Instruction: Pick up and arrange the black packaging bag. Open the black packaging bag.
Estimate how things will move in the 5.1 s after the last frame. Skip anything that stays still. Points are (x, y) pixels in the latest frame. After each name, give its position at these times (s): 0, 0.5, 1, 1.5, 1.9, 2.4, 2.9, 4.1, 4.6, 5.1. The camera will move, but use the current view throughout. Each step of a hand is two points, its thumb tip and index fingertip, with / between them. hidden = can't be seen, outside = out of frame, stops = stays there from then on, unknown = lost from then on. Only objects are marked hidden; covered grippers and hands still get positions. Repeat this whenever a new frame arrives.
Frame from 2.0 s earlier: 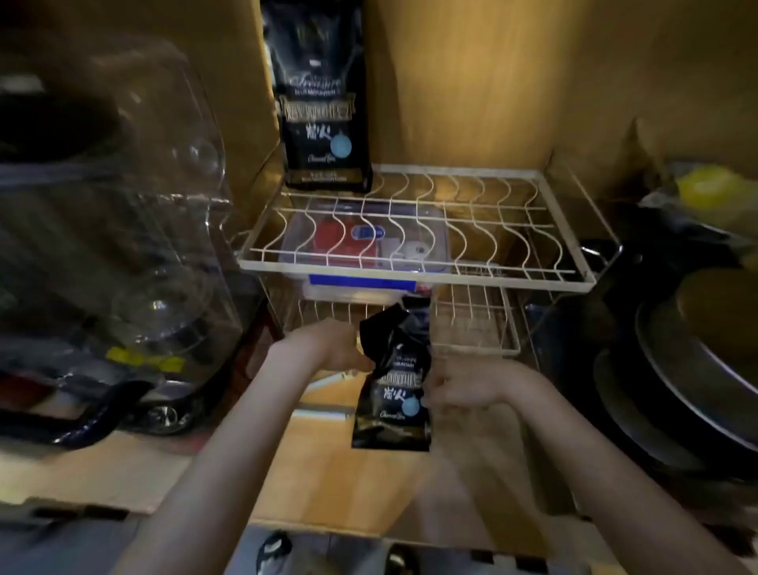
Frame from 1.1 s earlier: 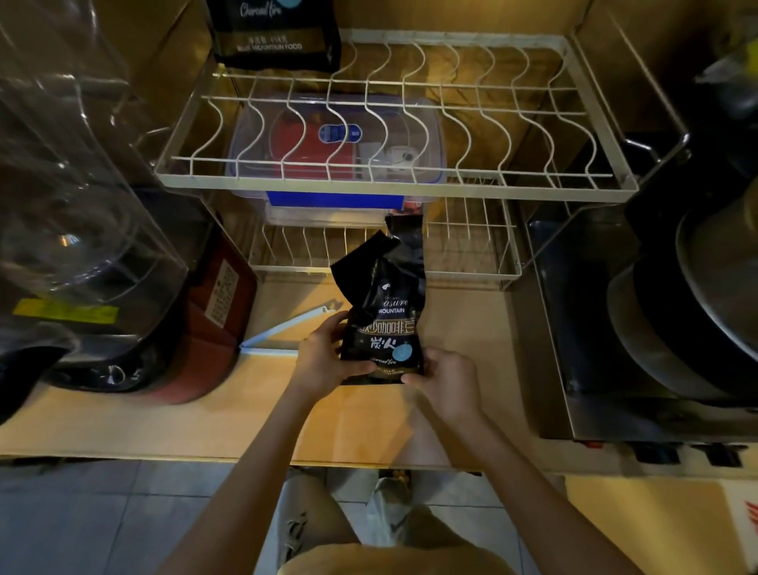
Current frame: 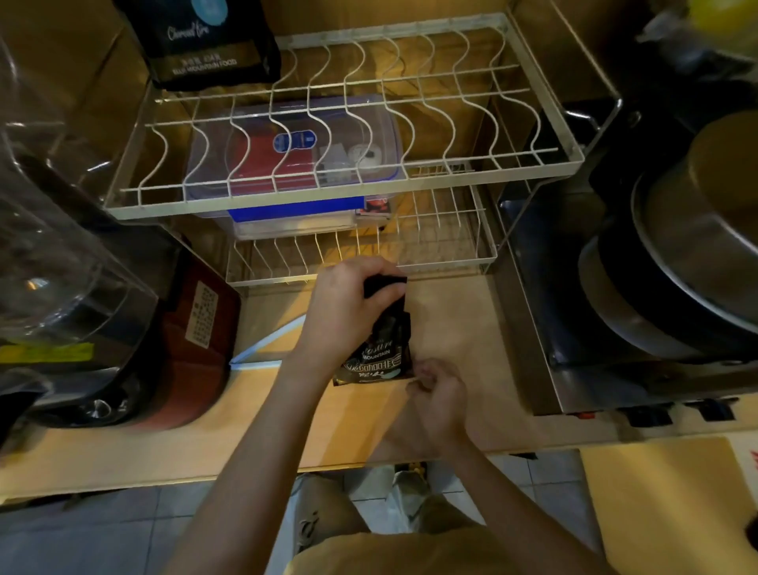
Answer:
black coffee bag: (379, 338) (379, 339) (378, 347) (385, 343) (385, 339) (378, 328) (369, 313) (369, 299) (360, 300) (370, 313)
left hand: (402, 280)/(404, 268) (390, 289)/(396, 279) (392, 300)/(393, 290) (387, 293)/(387, 276) (384, 288)/(388, 276) (385, 274)/(390, 255) (326, 275)/(311, 240) (354, 377)/(332, 374) (345, 353)/(339, 353) (349, 356)/(336, 358)
right hand: (414, 387)/(413, 372) (411, 387)/(410, 387) (412, 351)/(405, 345) (417, 339)/(410, 333) (420, 359)/(420, 358) (419, 355)/(413, 354) (380, 336)/(383, 274) (383, 305)/(385, 269) (360, 255)/(355, 247) (331, 300)/(338, 302)

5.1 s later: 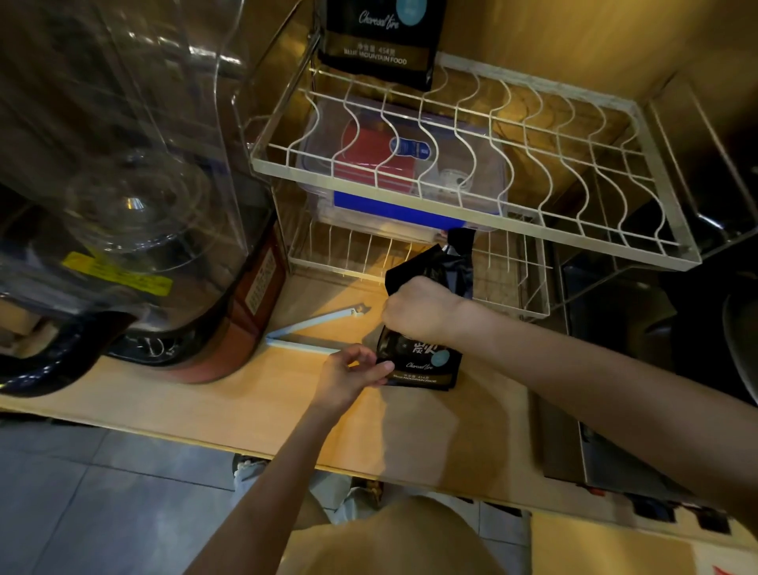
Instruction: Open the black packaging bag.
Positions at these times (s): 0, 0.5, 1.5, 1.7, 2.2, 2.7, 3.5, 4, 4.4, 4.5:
black coffee bag: (426, 332) (428, 330) (447, 338) (456, 350) (467, 362) (478, 364) (489, 389) (473, 379) (464, 378) (462, 377)
left hand: (389, 366)/(378, 364) (383, 371)/(373, 377) (411, 359)/(389, 364) (409, 357)/(393, 363) (432, 350)/(429, 351) (433, 354)/(434, 358) (464, 411)/(439, 350) (457, 409)/(435, 346) stops
right hand: (396, 308)/(398, 311) (405, 305)/(411, 310) (431, 300)/(421, 297) (448, 317)/(438, 308) (432, 321)/(436, 293) (460, 317)/(459, 303) (463, 341)/(457, 336) (452, 326)/(453, 322) (444, 350)/(441, 323) (446, 347)/(442, 324)

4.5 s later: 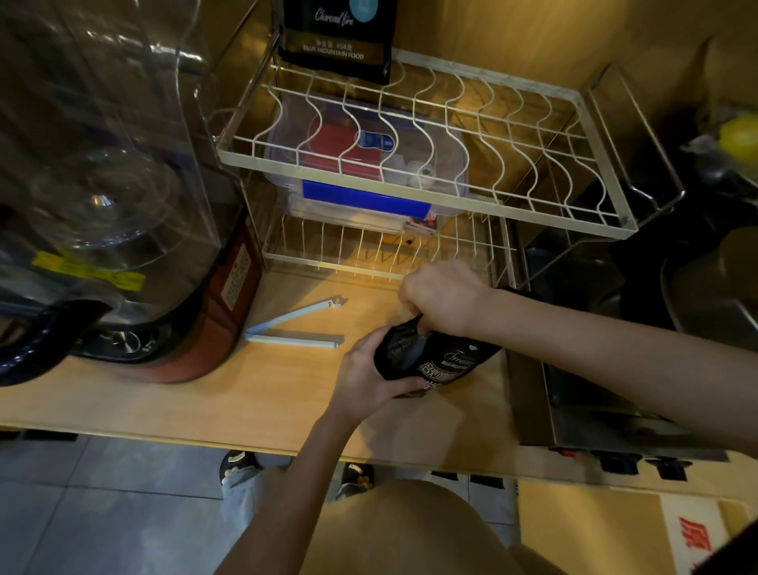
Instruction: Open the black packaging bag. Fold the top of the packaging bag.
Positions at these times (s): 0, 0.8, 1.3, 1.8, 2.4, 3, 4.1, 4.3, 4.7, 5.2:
black coffee bag: (436, 353) (448, 344) (448, 346) (436, 349) (431, 336) (424, 336) (385, 324) (391, 322) (414, 327) (413, 323)
left hand: (431, 385)/(406, 329) (421, 373)/(403, 317) (411, 351)/(410, 326) (410, 353)/(411, 332) (408, 308)/(409, 317) (423, 328)/(415, 312) (368, 308)/(378, 290) (385, 305)/(384, 289) (393, 315)/(401, 306) (388, 301)/(396, 312)
right hand: (419, 326)/(414, 305) (458, 322)/(443, 302) (443, 296)/(442, 295) (418, 299)/(428, 303) (458, 303)/(447, 285) (430, 354)/(446, 321) (418, 374)/(427, 306) (412, 371)/(422, 311) (438, 334)/(440, 323) (446, 309)/(439, 307)

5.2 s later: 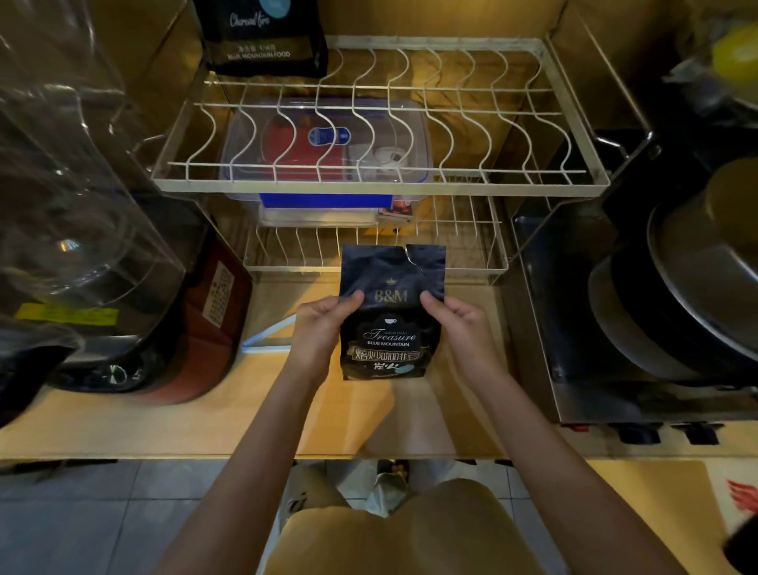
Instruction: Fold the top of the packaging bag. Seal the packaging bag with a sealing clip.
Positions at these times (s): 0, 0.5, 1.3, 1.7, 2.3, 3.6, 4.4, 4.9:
black coffee bag: (390, 317) (389, 323) (388, 337) (387, 333) (388, 336) (389, 342) (395, 347) (396, 343)
light blue sealing clip: (268, 338) (268, 338) (268, 338) (268, 338) (297, 332) (394, 316) (410, 309) (425, 296)
left hand: (361, 298)/(370, 309) (350, 292)/(359, 273) (363, 306)/(365, 308) (306, 307)/(312, 308) (277, 356)/(274, 343) (370, 322)/(364, 298) (421, 312)/(425, 290) (416, 307)/(421, 296)
right hand: (421, 297)/(413, 297) (430, 292)/(418, 280) (418, 309)/(418, 303) (420, 302)/(417, 300) (420, 303)/(418, 300) (419, 318)/(413, 295) (429, 324)/(429, 301) (438, 311)/(432, 288)

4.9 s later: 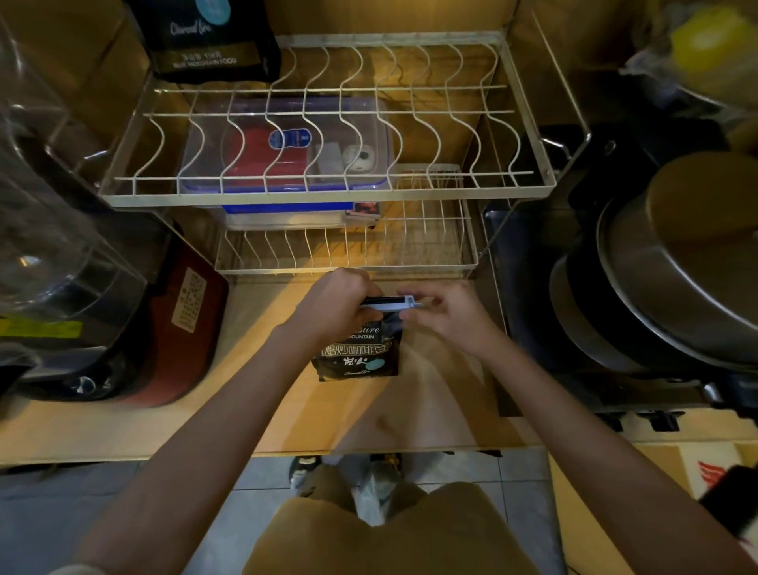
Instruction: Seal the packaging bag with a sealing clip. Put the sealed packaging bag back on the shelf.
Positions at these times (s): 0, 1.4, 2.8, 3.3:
black coffee bag: (361, 344) (355, 336) outside outside
light blue sealing clip: (368, 305) (353, 303) outside outside
left hand: (380, 308)/(386, 296) (330, 387)/(328, 333) outside (299, 18)/outside
right hand: (401, 311)/(397, 288) (368, 387)/(383, 332) outside (355, 20)/outside

